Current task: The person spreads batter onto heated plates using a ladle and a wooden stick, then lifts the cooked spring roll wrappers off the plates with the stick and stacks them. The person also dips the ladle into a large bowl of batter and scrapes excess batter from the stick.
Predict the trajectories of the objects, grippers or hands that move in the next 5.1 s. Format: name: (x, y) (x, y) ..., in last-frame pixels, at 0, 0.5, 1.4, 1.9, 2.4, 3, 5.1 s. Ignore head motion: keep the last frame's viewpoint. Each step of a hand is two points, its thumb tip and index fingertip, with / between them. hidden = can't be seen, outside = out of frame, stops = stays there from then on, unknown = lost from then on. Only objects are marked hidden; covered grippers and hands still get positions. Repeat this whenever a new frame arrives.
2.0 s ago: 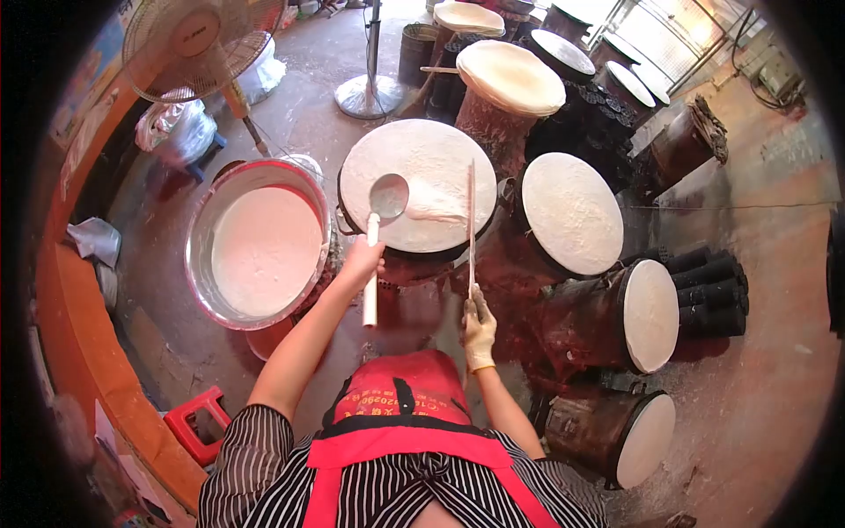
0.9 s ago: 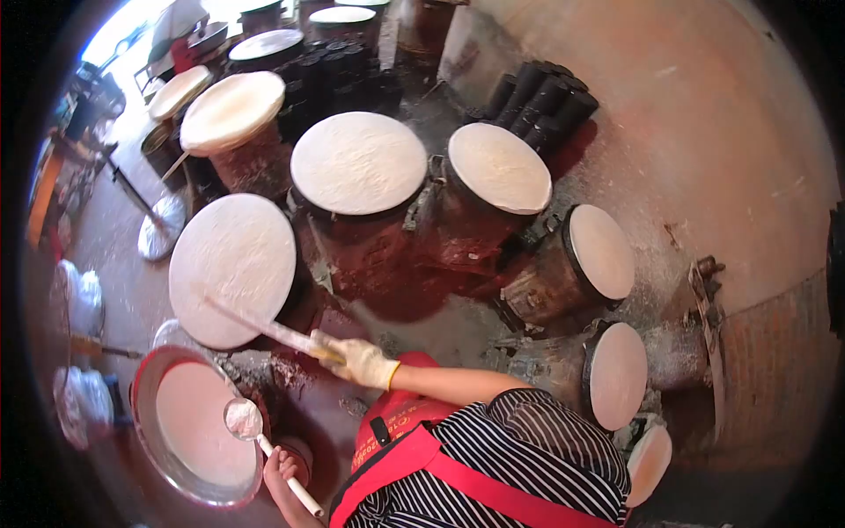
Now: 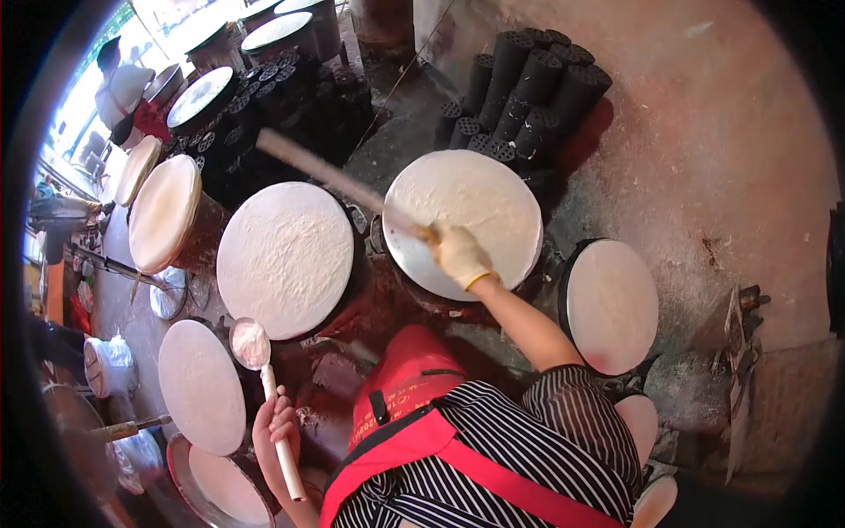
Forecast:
metal ladle with white handle: (269, 389) (250, 372) (211, 432) (214, 445) (227, 502) (203, 489) (549, 229)
long flat wooden stick: (357, 193) (633, 59) (216, 144) (237, 173) (208, 451) (211, 478) (567, 268)
round spring roll wrapper: (462, 222) (561, 150) (190, 189) (200, 205) (193, 200) stops
left hand: (267, 395)/(275, 386) (248, 377)/(258, 364) (215, 431)/(216, 425) (214, 450)/(214, 440) (232, 506)/(224, 499) (202, 488)/(202, 487) (549, 238)/(543, 228)
right hand: (433, 238)/(435, 234) (568, 95)/(563, 94) (204, 158)/(207, 156) (226, 196)/(228, 198) (220, 453)/(208, 448) (244, 468)/(221, 468) (576, 281)/(569, 272)

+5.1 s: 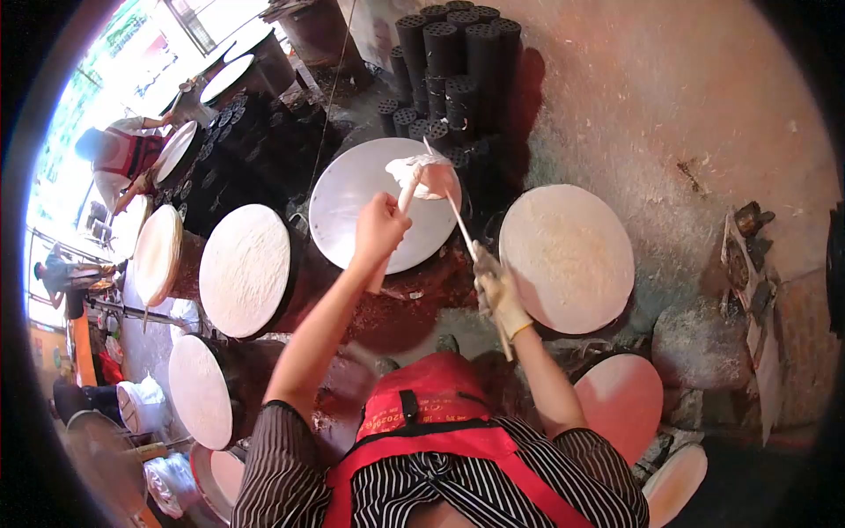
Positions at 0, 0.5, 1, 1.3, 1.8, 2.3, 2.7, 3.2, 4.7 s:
metal ladle with white handle: (403, 205) (347, 134) (304, 258) (259, 223) (259, 267) (311, 327) (321, 356) (325, 354) (258, 426)
long flat wooden stick: (467, 244) (436, 211) (395, 202) (391, 206) (365, 212) (387, 199) (410, 186) (374, 203) (352, 289)
left hand: (403, 216)/(394, 205) (353, 132)/(360, 141) (316, 267)/(312, 270) (267, 235)/(271, 236) (269, 281)/(270, 287) (325, 326)/(329, 332) (335, 354)/(338, 360) (343, 355)/(347, 354) (270, 436)/(277, 431)
right hand: (483, 261)/(474, 249) (437, 231)/(438, 220) (388, 209)/(392, 202) (397, 223)/(399, 213) (372, 228)/(369, 225) (405, 214)/(400, 206) (428, 191)/(419, 187) (421, 208)/(413, 208) (349, 297)/(350, 291)

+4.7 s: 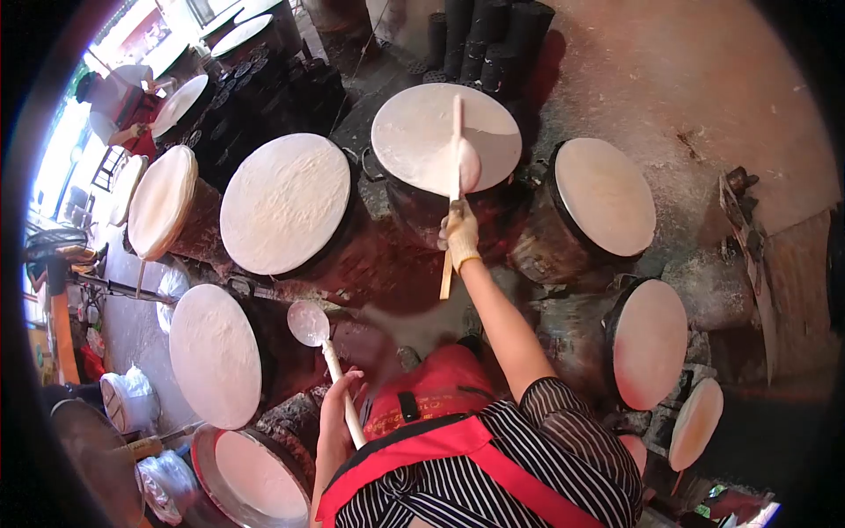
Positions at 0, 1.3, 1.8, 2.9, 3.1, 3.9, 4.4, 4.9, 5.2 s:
metal ladle with white handle: (331, 363) (464, 247) (468, 229) (445, 179) (418, 214) (501, 252) (584, 190) (621, 151) (655, 167)
long flat wooden stick: (454, 191) (490, 148) (528, 175) (537, 188) (474, 197) (559, 189) (576, 137) (804, 311) (750, 449)
round spring roll wrapper: (605, 197) (605, 197) (605, 197) (605, 197) (605, 197) (605, 197) (604, 194) (762, 263) (762, 384)
left hand: (352, 372)/(355, 367) (481, 257)/(486, 262) (477, 237)/(479, 239) (447, 181)/(456, 184) (420, 221)/(420, 224) (504, 254)/(507, 258) (584, 194)/(589, 198) (618, 149)/(624, 155) (651, 157)/(659, 165)
right hand: (451, 198)/(449, 195) (512, 171)/(503, 164) (528, 185)/(525, 178) (532, 199)/(525, 189) (508, 225)/(500, 213) (582, 242)/(591, 229) (612, 183)/(613, 184) (794, 298)/(792, 299) (753, 435)/(752, 433)

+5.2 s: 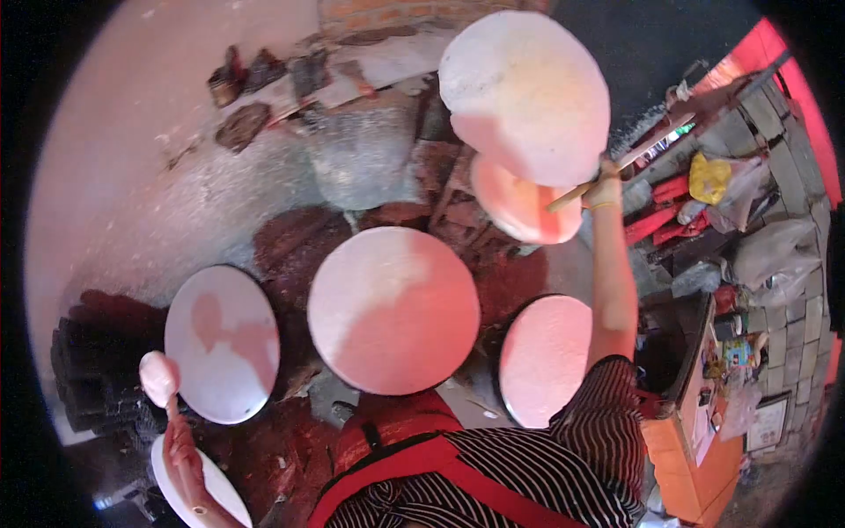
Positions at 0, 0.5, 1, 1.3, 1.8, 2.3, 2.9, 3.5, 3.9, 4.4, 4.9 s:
metal ladle with white handle: (174, 420) (199, 422) (196, 379) (215, 337) (167, 342) (148, 381) (206, 487) (247, 507) (255, 515) (270, 523) (253, 522)
long flat wooden stick: (621, 162) (599, 229) (478, 233) (317, 331) (252, 353) (239, 365) (235, 365) (213, 361) (208, 346) (238, 376) (275, 428)
round spring roll wrapper: (526, 99) (535, 188) stops
left hand: (166, 429)/(169, 416) (188, 428)/(193, 410) (194, 382)/(202, 375) (219, 344)/(221, 340) (154, 345)/(153, 345) (141, 391)/(142, 390) (216, 484)/(224, 495) (254, 498)/(259, 500) (261, 504)/(262, 498) (278, 515)/(276, 509) (268, 524)/(266, 514)
right hand: (603, 153)/(598, 149) (579, 224)/(576, 225) (477, 264)/(468, 270) (343, 354)/(332, 374) (265, 383)/(263, 365) (243, 387)/(245, 373) (247, 380)/(244, 373) (240, 362)/(236, 358) (242, 332)/(231, 331) (282, 357)/(273, 358) (334, 441)/(324, 430)

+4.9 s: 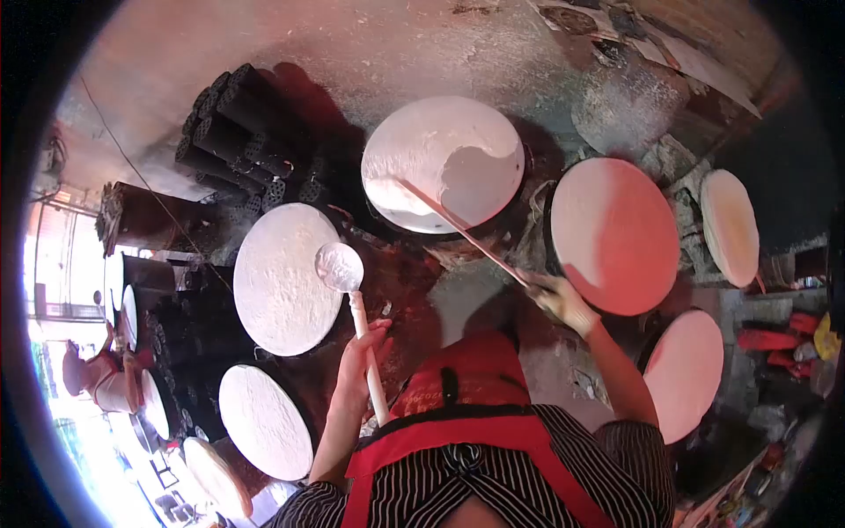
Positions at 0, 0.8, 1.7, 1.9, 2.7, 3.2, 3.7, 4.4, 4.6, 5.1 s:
metal ladle with white handle: (359, 317) (321, 399) (386, 360) (411, 346) (420, 335) (423, 324) (439, 223) (375, 355) (387, 366) (480, 348)
long flat wooden stick: (475, 243) (393, 256) (463, 251) (500, 241) (479, 214) (523, 195) (491, 255) (516, 248) (453, 299) (692, 242)
left hand: (376, 329)/(382, 319) (339, 414)/(338, 396) (409, 377)/(408, 360) (433, 359)/(431, 345) (440, 342)/(443, 343) (437, 332)/(439, 331) (450, 220)/(447, 226) (384, 358)/(380, 363) (393, 367)/(389, 372) (478, 350)/(490, 348)
right hand: (528, 287)/(522, 274) (387, 279)/(390, 271) (471, 271)/(469, 270) (518, 269)/(510, 267) (484, 230)/(483, 217) (523, 198)/(520, 186) (502, 280)/(498, 268) (521, 286)/(522, 271) (482, 351)/(487, 329) (689, 286)/(688, 288)

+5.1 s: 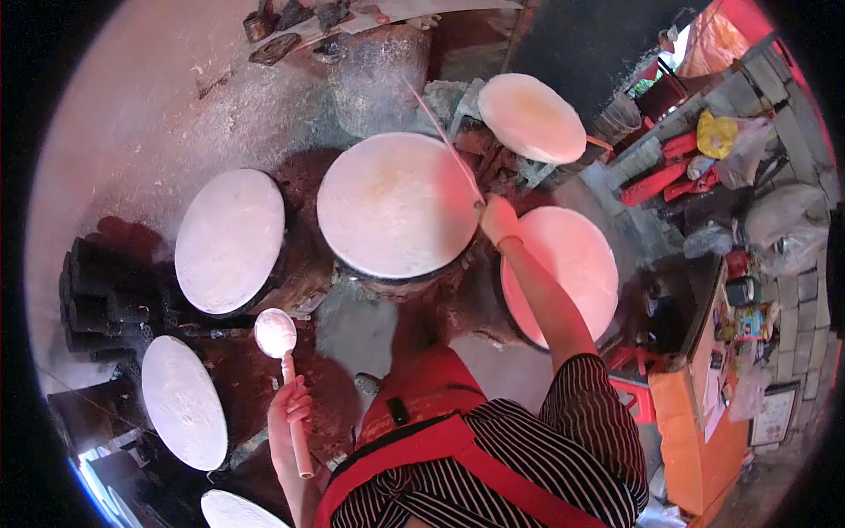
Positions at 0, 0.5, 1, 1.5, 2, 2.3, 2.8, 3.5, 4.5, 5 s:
metal ladle with white handle: (288, 376) (327, 335) (278, 310) (280, 305) (377, 339) (411, 396) outside outside outside outside
long flat wooden stick: (456, 158) (464, 127) (434, 96) (558, 18) (508, 115) (516, 132) (376, 519) outside outside outside
round spring roll wrapper: (397, 205) (400, 202) (393, 193) (494, 108) (556, 102) (554, 109) hidden hidden hidden hidden
left hand: (288, 378)/(296, 371) (325, 340)/(334, 328) (280, 312)/(288, 307) (284, 307)/(289, 305) (374, 353)/(379, 342) (414, 420)/(419, 402) outside outside outside outside
right hand: (478, 197)/(483, 200) (466, 143)/(474, 151) (452, 140)/(463, 135) (561, 43)/(571, 46) (553, 120)/(551, 111) (550, 145)/(548, 134) (422, 470)/(415, 464) outside outside outside

